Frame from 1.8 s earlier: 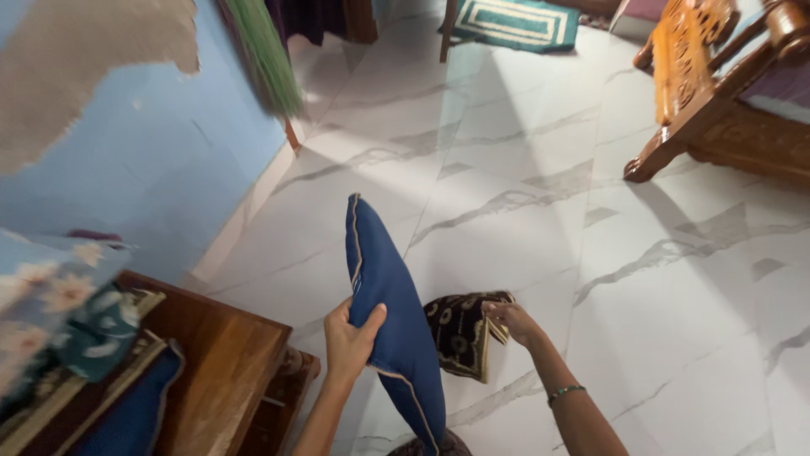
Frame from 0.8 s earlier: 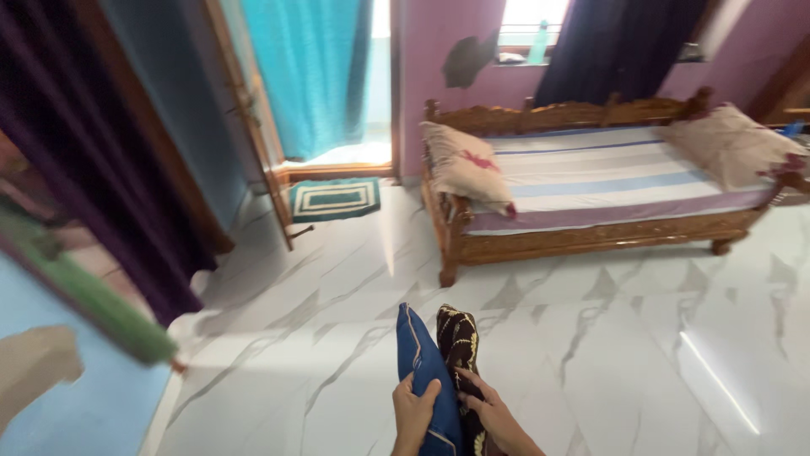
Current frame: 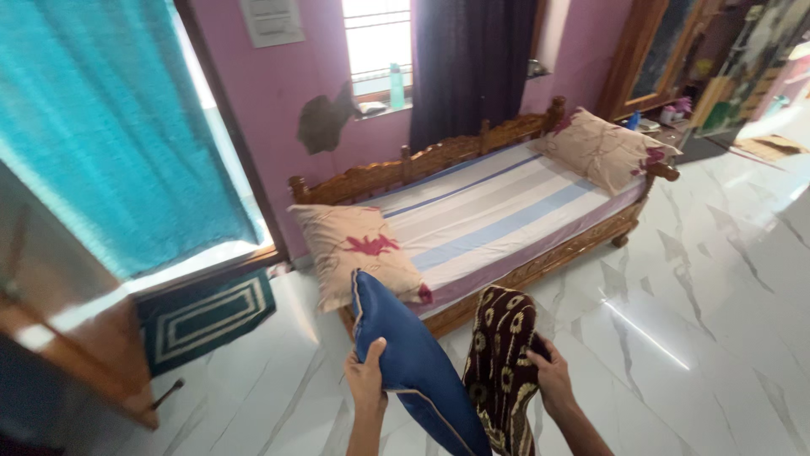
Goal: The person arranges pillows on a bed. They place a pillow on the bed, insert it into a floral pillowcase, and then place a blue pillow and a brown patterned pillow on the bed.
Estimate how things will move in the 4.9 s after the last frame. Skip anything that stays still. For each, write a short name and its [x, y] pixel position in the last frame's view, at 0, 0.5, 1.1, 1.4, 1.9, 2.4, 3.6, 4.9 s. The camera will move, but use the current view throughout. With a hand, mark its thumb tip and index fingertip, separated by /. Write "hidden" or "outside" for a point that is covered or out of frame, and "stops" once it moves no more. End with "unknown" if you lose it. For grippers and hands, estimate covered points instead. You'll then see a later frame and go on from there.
blue cushion: [413, 365] [418, 251] [430, 195] [440, 176] [442, 202] [436, 215] [441, 227] [441, 227]
brown cushion cover with gold pattern: [501, 367] [514, 291] [507, 234] [500, 238] stops
left hand: [381, 340]/[379, 333] [395, 226]/[393, 225] [414, 170]/[410, 170] [425, 154]/[424, 154] [429, 220]/[416, 219] [429, 235]/[416, 235] [440, 242]/[426, 230] [441, 224]/[433, 217]
right hand: [529, 354]/[532, 337] [525, 233]/[528, 222] [512, 207]/[519, 211] [485, 182]/[479, 194] [476, 198]/[479, 197] [475, 218]/[478, 219] [463, 223]/[467, 212] [445, 216]/[446, 209]

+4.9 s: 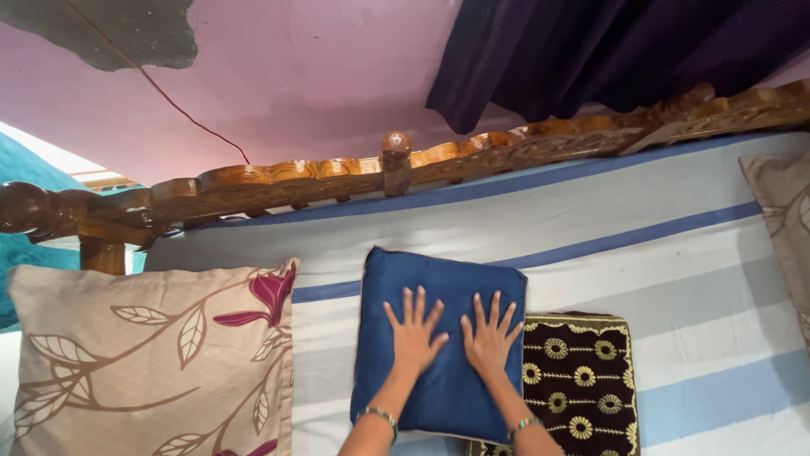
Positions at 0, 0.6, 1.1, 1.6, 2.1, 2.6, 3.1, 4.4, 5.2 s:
blue cushion: [440, 342] [440, 342] [440, 342] [439, 348] [475, 392] [420, 354] [420, 354] [420, 354] [429, 377]
left hand: [447, 336]/[440, 301] [429, 301]/[401, 273] [437, 340]/[421, 311] [381, 389]/[348, 384] [346, 372]/[352, 383] [418, 455]/[412, 405] [417, 366]/[405, 325] [416, 338]/[396, 311] [373, 394]/[335, 392]
right hand: [465, 319]/[478, 295] [477, 289]/[495, 271] [452, 327]/[475, 305] [492, 400]/[534, 387] [630, 391]/[635, 357] [420, 444]/[425, 397] [422, 356]/[431, 323] [442, 326]/[457, 296] [568, 434]/[612, 447]

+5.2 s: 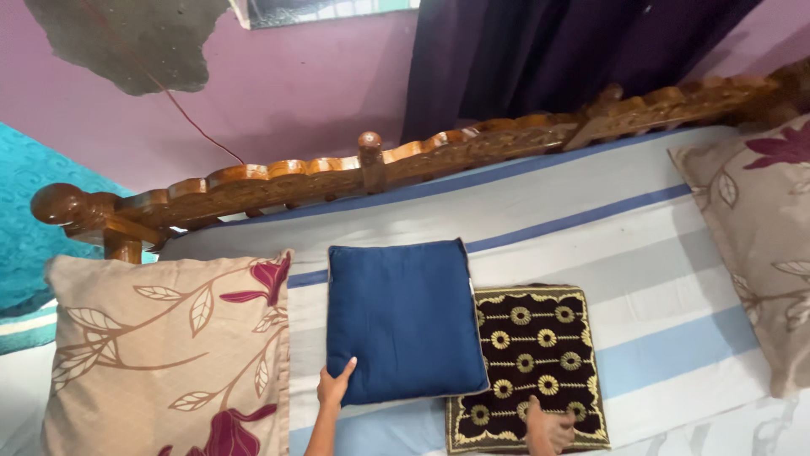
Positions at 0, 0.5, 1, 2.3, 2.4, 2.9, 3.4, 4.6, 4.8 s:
blue cushion: [404, 322] [466, 322] [467, 359] [467, 359] [467, 359] [467, 359] [517, 311] [402, 431] [386, 443]
brown cushion cover with gold pattern: [528, 367] [534, 370] [603, 302] [425, 326] [400, 331] [331, 340] [338, 333] [325, 334] [327, 337]
left hand: [359, 353]/[326, 358] [447, 374]/[415, 357] [436, 344]/[438, 349] [392, 339]/[392, 337] [352, 334]/[343, 323] [381, 381]/[361, 366] [406, 394]/[393, 364] [344, 422]/[346, 385] [347, 420]/[345, 386]
right hand: [530, 380]/[569, 389] [573, 389]/[565, 402] [512, 325]/[517, 308] [418, 419]/[417, 401] [405, 420]/[401, 396] [490, 348]/[498, 355] [548, 298]/[549, 288] [491, 338]/[484, 343] [477, 356]/[504, 331]

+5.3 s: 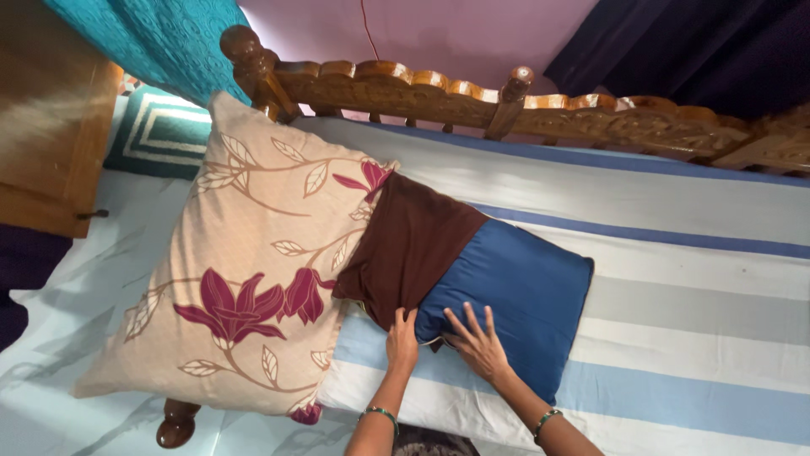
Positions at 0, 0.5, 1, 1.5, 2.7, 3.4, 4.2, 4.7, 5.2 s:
blue cushion: [504, 304] [514, 300] [534, 275] [551, 269] [534, 298] [528, 322] outside hidden hidden
brown cushion cover with gold pattern: [408, 251] [414, 252] [413, 250] [406, 257] [419, 246] [411, 278] [441, 294] [574, 214] [692, 289]
left hand: [407, 327]/[414, 307] [413, 327]/[418, 307] [451, 326]/[443, 305] [455, 289]/[441, 263] [416, 314]/[406, 308] [451, 371]/[443, 374] [460, 231]/[440, 215] [698, 230]/[688, 229] [805, 349]/[800, 304]
right hand: [462, 348]/[447, 329] [456, 346]/[440, 333] [452, 330]/[444, 310] [548, 278]/[559, 283] [509, 333]/[514, 334] [485, 327]/[482, 324] [530, 307]/[538, 280] [666, 335]/[704, 311] outside

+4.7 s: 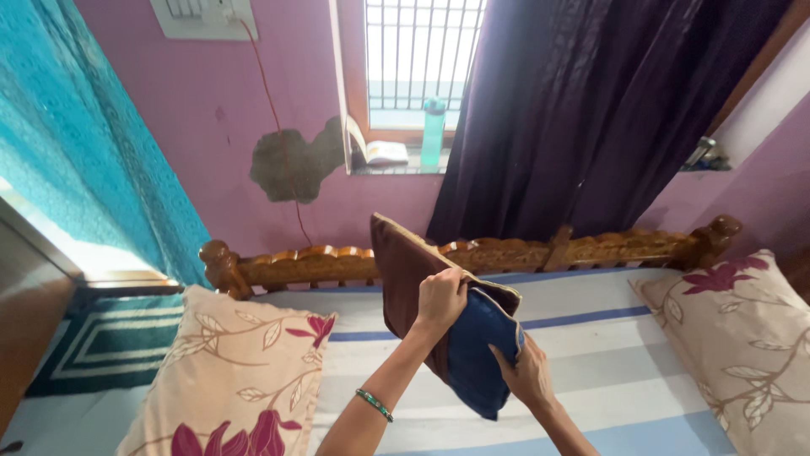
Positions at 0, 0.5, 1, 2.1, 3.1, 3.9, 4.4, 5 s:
blue cushion: [482, 352] [504, 369] [497, 377] [423, 354] [444, 373] [478, 374] [454, 365] [415, 394]
brown cushion cover with gold pattern: [418, 285] [464, 297] [457, 322] [445, 374] [432, 403] [449, 373] [430, 376] [419, 386]
left hand: [467, 278]/[465, 280] [500, 302]/[488, 284] [463, 407]/[453, 414] [397, 406]/[393, 421] [373, 387]/[373, 398] [420, 368]/[395, 343] [393, 376]/[374, 367] [376, 381]/[370, 388]
right hand: [491, 345]/[502, 327] [521, 291]/[528, 276] [515, 293]/[524, 286] [414, 394]/[434, 386] [486, 394]/[491, 381] [415, 343]/[406, 349] [410, 370]/[403, 367] [430, 356]/[424, 358]

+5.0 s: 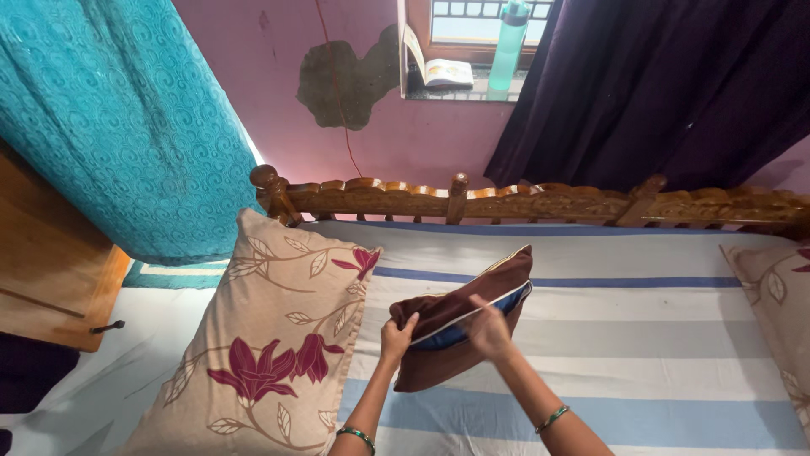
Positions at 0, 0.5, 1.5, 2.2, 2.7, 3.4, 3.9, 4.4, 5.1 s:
blue cushion: [456, 332] [525, 345] [510, 369] hidden hidden hidden hidden hidden hidden
brown cushion cover with gold pattern: [461, 324] [503, 322] [491, 330] [512, 322] [509, 325] [503, 299] [473, 316] [446, 268] [353, 197]
left hand: [417, 314]/[411, 320] [432, 287]/[436, 290] [474, 324]/[469, 326] [515, 304]/[502, 307] [491, 266]/[492, 271] [419, 248]/[425, 256] [409, 268]/[405, 271] [302, 285]/[301, 290] [249, 310]/[221, 335]
right hand: [475, 297]/[469, 298] [493, 264]/[488, 271] [480, 321]/[486, 323] [525, 305]/[522, 311] [536, 338]/[540, 349] [592, 315]/[589, 318] [466, 326]/[481, 289] [448, 255]/[453, 237] [360, 191]/[356, 173]

